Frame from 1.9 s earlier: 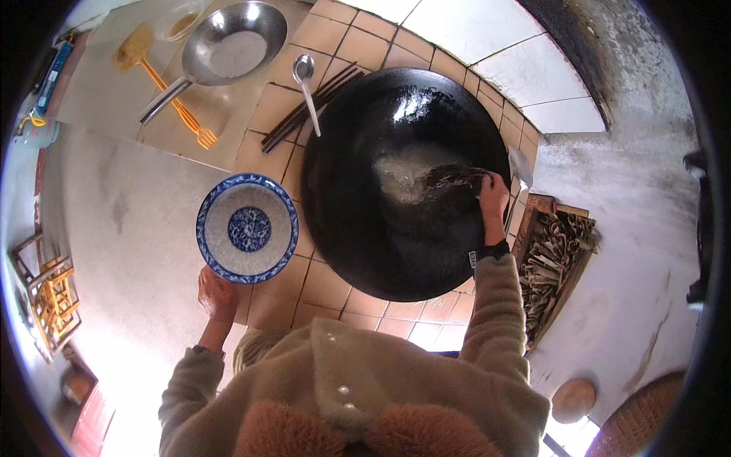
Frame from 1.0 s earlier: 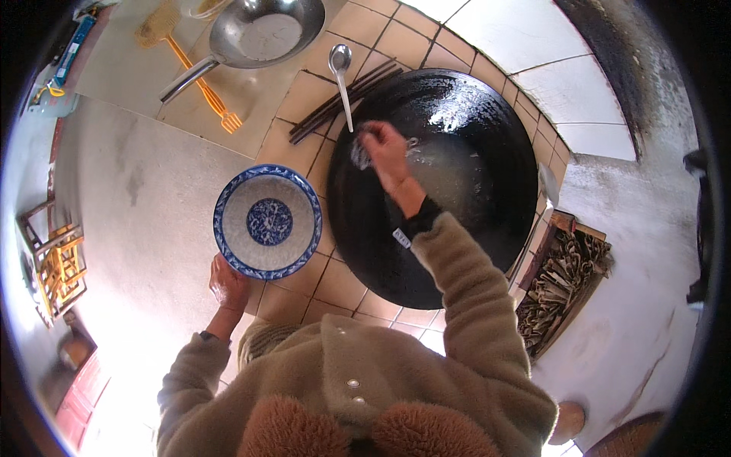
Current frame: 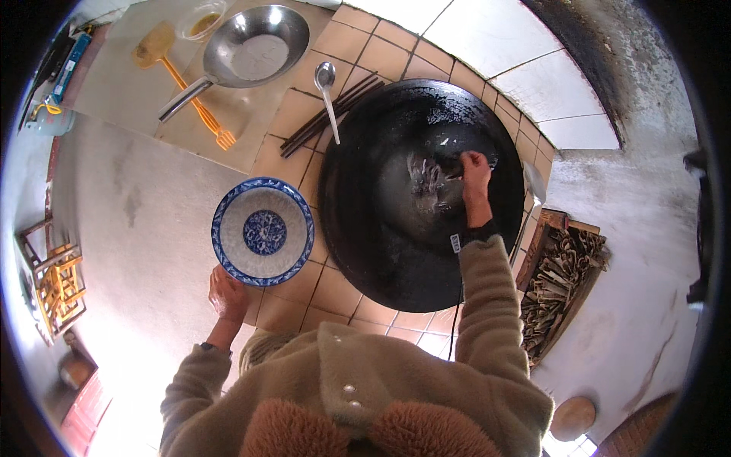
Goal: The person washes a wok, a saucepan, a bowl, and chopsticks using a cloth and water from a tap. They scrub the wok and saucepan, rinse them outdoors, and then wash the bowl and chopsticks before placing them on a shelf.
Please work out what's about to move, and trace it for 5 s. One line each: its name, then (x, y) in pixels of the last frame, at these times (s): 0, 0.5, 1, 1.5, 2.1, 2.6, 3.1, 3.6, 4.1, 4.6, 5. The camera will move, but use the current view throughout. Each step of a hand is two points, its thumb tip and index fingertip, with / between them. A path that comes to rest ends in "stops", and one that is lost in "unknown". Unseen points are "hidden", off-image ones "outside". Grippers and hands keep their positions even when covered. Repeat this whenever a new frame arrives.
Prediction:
dark striped dishcloth: (432, 179) (398, 112) (374, 233) (460, 214) (390, 209) (458, 231) (460, 199) (405, 217) (421, 209) (441, 191) (430, 189)
left hand: (235, 275)/(225, 265) (236, 277)/(228, 266) (237, 268)/(227, 261) (208, 264)/(201, 252) (378, 293)/(391, 284) (440, 223)/(453, 206) (410, 194)/(409, 174) (384, 216)/(386, 215) (427, 205)/(433, 195) (441, 184)/(444, 173) (442, 168)/(443, 158)
right hand: (463, 154)/(465, 154) (401, 103)/(404, 92) (372, 294)/(363, 285) (493, 217)/(495, 215) (410, 213)/(415, 210) (474, 229)/(469, 221) (506, 208)/(505, 200) (425, 217)/(418, 208) (427, 204)/(427, 191) (436, 194)/(441, 181) (448, 199)/(452, 189)

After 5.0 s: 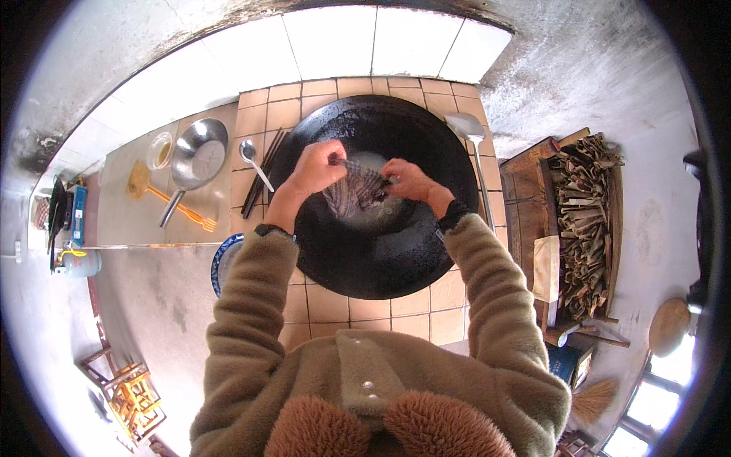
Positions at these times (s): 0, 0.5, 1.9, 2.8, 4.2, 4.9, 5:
dark striped dishcloth: (356, 187) (375, 204) (374, 221) (361, 218) (379, 242) (392, 215) (402, 253)
left hand: (343, 166)/(340, 159) (346, 219)/(348, 216) (379, 213)/(386, 212) (371, 229)/(369, 225) (368, 215)/(371, 217) (412, 245)/(409, 247) (394, 245)/(394, 244)
right hand: (387, 187)/(386, 177) (410, 214)/(408, 212) (376, 203)/(379, 200) (364, 208)/(361, 203) (384, 240)/(385, 229) (423, 223)/(415, 214) (434, 235)/(430, 225)

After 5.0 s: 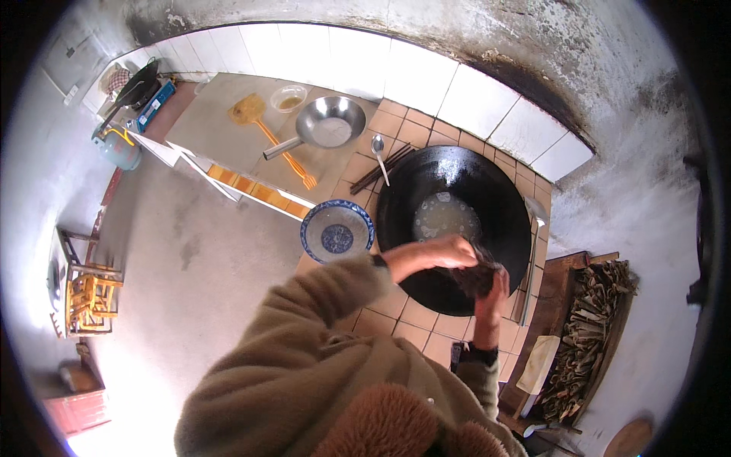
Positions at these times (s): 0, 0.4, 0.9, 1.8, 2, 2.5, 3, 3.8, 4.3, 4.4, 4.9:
dark striped dishcloth: (476, 274) (498, 350) (475, 344) (477, 354) (476, 355) (482, 354) (488, 352) stops
stainless steel saucepan: (330, 122) (330, 123) (329, 122) (439, 171) (438, 184) (446, 224) (484, 226) (444, 242) (418, 274) stops
long metal wok spatula: (533, 256) (533, 256) (533, 256) (533, 256) (533, 256) (533, 256) (533, 256) (552, 248) (520, 282) (514, 283) (482, 261)
left hand: (475, 264)/(470, 266) (288, 142)/(285, 141) (316, 161)/(314, 166) (399, 213)/(395, 207) (409, 212)/(407, 204) (416, 242)/(413, 244) (469, 275)/(467, 268) (417, 308)/(419, 292) (382, 341)/(388, 323) (381, 342)/(387, 322) (377, 337)/(384, 319)
right hand: (497, 273)/(496, 266) (505, 343)/(504, 340) (478, 342)/(480, 337) (481, 348)/(481, 340) (479, 349)/(479, 340) (485, 346)/(485, 337) (521, 307)/(535, 293) (561, 313)/(567, 293) (545, 297)/(542, 296) (537, 299)/(535, 301) (498, 318)/(501, 294)

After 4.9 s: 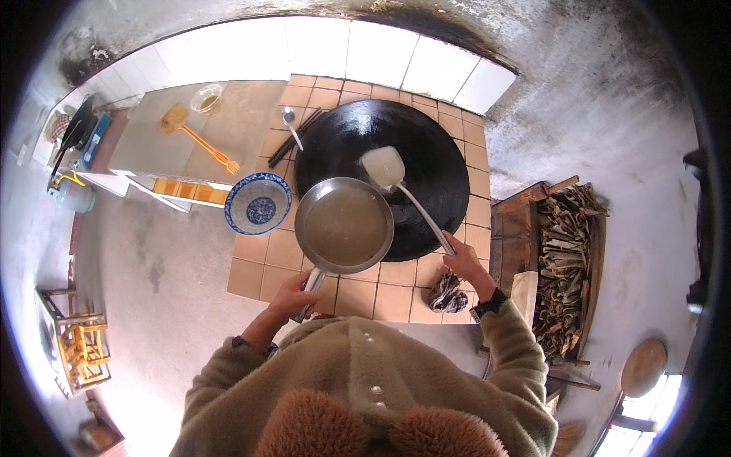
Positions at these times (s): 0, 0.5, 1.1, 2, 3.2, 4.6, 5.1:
stainless steel saucepan: (344, 225) (345, 210) (336, 222) stops
long metal wok spatula: (413, 201) (419, 201) (447, 224) (414, 208) (403, 209) (423, 207) (399, 185)
left hand: (318, 297)/(323, 279) (325, 276)/(329, 258) (315, 291)/(319, 273) (317, 292)/(321, 274) (315, 292)/(319, 274) (307, 289)/(311, 273) (313, 293)/(315, 277)
right hand: (448, 257)/(445, 231) (477, 270)/(471, 239) (483, 243)/(473, 232) (469, 266)/(466, 239) (434, 251)/(434, 235) (449, 224)/(450, 224) (439, 236)/(437, 216)

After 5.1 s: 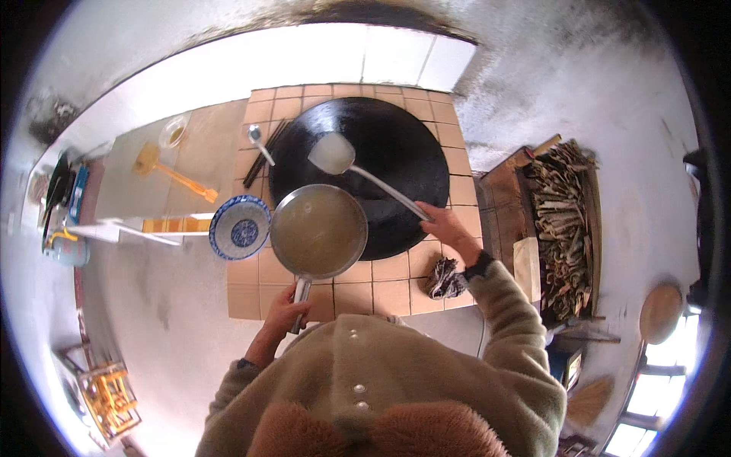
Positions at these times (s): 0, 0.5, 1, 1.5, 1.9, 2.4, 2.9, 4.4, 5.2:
stainless steel saucepan: (319, 231) (319, 231) (319, 231) (319, 230) (319, 229) (320, 228) (320, 228) (328, 230) (219, 385)
long metal wok spatula: (375, 181) (390, 197) (426, 193) (380, 192) (378, 180) (411, 162) (393, 186) (410, 188) (373, 212)
left hand: (309, 305)/(309, 288) (311, 304)/(311, 286) (311, 305)/(312, 286) (311, 305)/(312, 284) (311, 302)/(312, 284) (313, 301)/(310, 299) (313, 300)/(311, 298) (323, 304)/(325, 295) (278, 425)/(273, 418)
right hand: (425, 224)/(419, 204) (473, 229)/(459, 205) (468, 191)/(463, 186) (425, 226)/(422, 211) (456, 220)/(448, 199) (478, 187)/(468, 169) (436, 200)/(434, 193) (449, 238)/(456, 234) (430, 227)/(424, 205)

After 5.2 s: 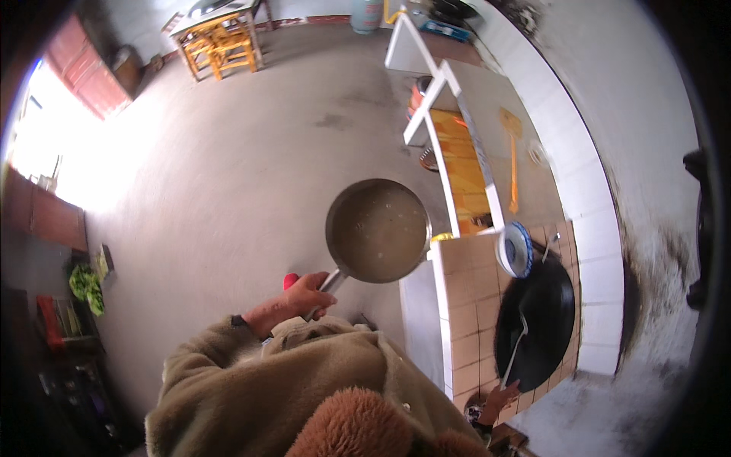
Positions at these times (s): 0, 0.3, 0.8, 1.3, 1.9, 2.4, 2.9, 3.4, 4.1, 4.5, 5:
stainless steel saucepan: (378, 231) (240, 179) (128, 169) (83, 173) (65, 157) (59, 150) (46, 151) (34, 173) (29, 202) (29, 222) (13, 242)
long metal wok spatula: (516, 345) (500, 346) hidden hidden hidden hidden hidden hidden hidden hidden hidden
left hand: (335, 301)/(336, 292) (227, 250)/(232, 240) (140, 199)/(142, 199) (95, 175)/(95, 180) (75, 151)/(74, 154) (66, 146)/(66, 149) (52, 144)/(52, 147) (40, 163)/(40, 166) (33, 188)/(34, 191) (33, 210)/(33, 211) (17, 238)/(17, 241)
right hand: (501, 388)/(518, 379) (465, 287)/(480, 268) (378, 175)/(385, 166) (173, 77)/(171, 74) (155, 83)/(158, 82) (107, 95)/(108, 95) (99, 99)/(100, 100) (63, 129)/(63, 130) (49, 160)/(50, 161) (42, 175)/(42, 176) (40, 178)/(41, 178)

